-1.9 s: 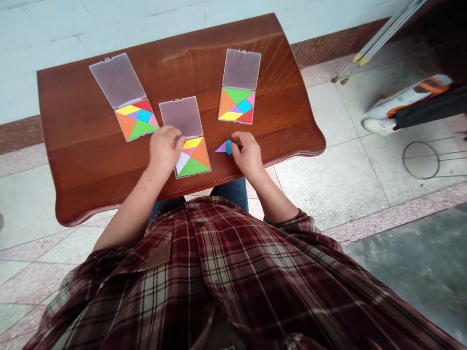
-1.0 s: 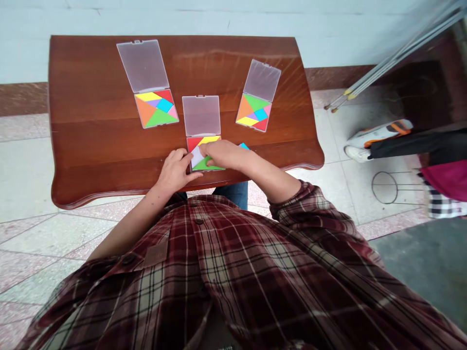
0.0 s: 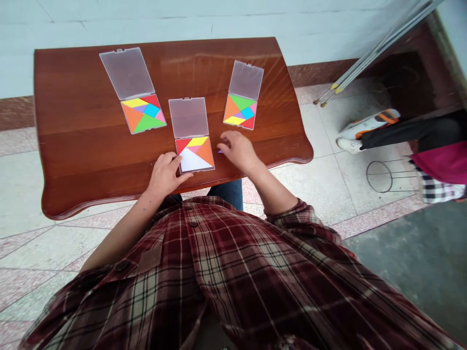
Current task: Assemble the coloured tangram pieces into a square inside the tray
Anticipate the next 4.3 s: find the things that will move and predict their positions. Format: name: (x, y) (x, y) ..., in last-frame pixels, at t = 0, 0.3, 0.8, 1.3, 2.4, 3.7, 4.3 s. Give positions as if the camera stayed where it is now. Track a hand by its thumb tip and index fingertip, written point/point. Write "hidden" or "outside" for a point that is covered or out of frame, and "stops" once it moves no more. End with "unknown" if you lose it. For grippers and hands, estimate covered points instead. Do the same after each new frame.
large orange triangle: (206, 152) (203, 151) (211, 146) (219, 141) (241, 145) stops
small pink triangle: (195, 149) (195, 149) (195, 149) (195, 149) hidden (205, 136) (224, 143)
right hand: (222, 146)/(221, 139) (205, 158)/(208, 149) (212, 154)/(210, 145) (226, 145)/(223, 133) (194, 150)/(195, 140) (204, 136)/(199, 139) (227, 145)/(222, 144)

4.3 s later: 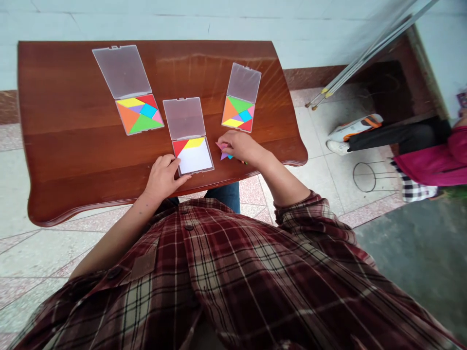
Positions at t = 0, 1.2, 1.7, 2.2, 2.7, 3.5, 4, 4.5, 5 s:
yellow parallelogram: (194, 143) (193, 152) (214, 130) (214, 134) stops
medium red triangle: (178, 146) (178, 146) (178, 146) (178, 146) (178, 149) (180, 153) (180, 152) (197, 161) (205, 160)
right hand: (225, 148)/(220, 146) (196, 155)/(194, 148) (216, 132)/(214, 132) (218, 132)/(215, 131) (183, 154)/(178, 147) (184, 157)/(179, 150) (185, 153)/(175, 149) (192, 159)/(192, 152) (207, 153)/(200, 152)

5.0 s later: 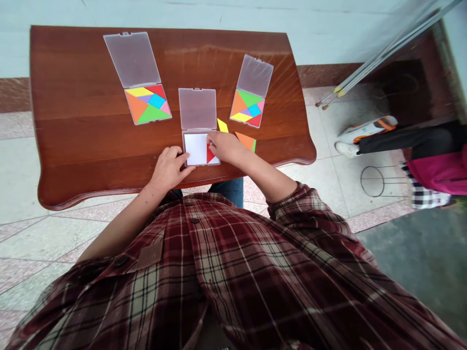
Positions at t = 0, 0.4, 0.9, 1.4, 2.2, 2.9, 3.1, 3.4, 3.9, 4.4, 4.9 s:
large orange triangle: (247, 141) (247, 141) (247, 141) (247, 141) (247, 141) (248, 142) (249, 138) (232, 136) (194, 129) (192, 135) (195, 137)
right hand: (213, 146)/(206, 145) (211, 153)/(206, 148) (213, 156)/(206, 149) (213, 153)/(212, 156) (255, 127)/(250, 129) (245, 143)/(245, 141) (247, 138)/(249, 140) (232, 134)/(234, 135) (205, 132)/(201, 132) (200, 140)/(197, 140) (199, 146)/(197, 140)

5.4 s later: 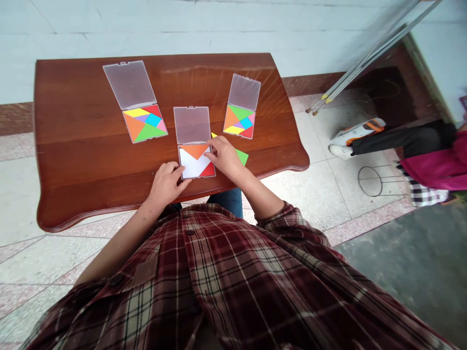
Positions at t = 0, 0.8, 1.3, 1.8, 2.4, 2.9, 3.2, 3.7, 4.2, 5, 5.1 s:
large green triangle: (242, 157) (241, 155) (247, 161) (205, 164) (183, 155) (185, 159) (184, 160) (188, 161) (187, 162) (185, 159) (185, 159)
right hand: (208, 154)/(205, 146) (239, 163)/(242, 150) (243, 157)/(252, 157) (202, 155)/(201, 149) (185, 157)/(181, 152) (182, 160)/(179, 153) (180, 161)/(179, 154) (196, 158)/(193, 156) (200, 166)/(195, 159) (204, 158)/(199, 152) (212, 154)/(208, 149)

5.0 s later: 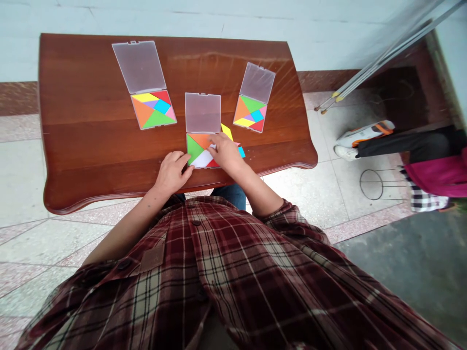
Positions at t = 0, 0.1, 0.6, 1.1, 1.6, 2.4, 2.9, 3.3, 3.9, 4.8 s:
yellow parallelogram: (226, 131) (226, 131) (226, 131) (227, 131) (226, 129) (223, 135) (221, 142) (220, 144) (208, 155) (201, 162)
left hand: (192, 166)/(192, 159) (192, 166)/(192, 158) (190, 165)/(190, 155) (189, 164)/(189, 155) (189, 164)/(189, 157) (185, 162)/(188, 155) stops
right hand: (211, 149)/(206, 143) (219, 145)/(215, 140) (246, 149)/(243, 145) (231, 139)/(232, 135) (223, 134)/(224, 127) (224, 145)/(221, 137) (221, 149)/(222, 144) (220, 149)/(221, 145) (213, 162)/(210, 153) (213, 154)/(205, 154)

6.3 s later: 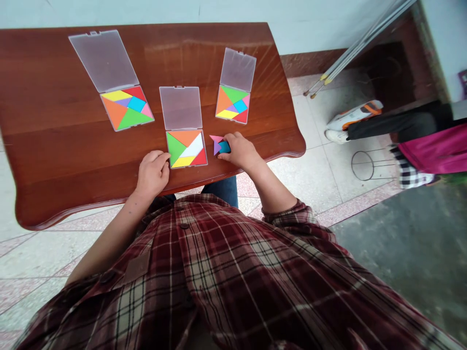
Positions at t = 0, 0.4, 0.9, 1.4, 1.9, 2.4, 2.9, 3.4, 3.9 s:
small blue square: (224, 147) (227, 149) (222, 146) (194, 147) stops
right hand: (222, 156)/(223, 142) (227, 157)/(227, 146) (221, 151)/(224, 144) (194, 151)/(200, 141) (201, 140)/(204, 138) (208, 139)/(202, 140) (205, 143)/(199, 146) (205, 146)/(198, 146) (217, 140)/(210, 143)

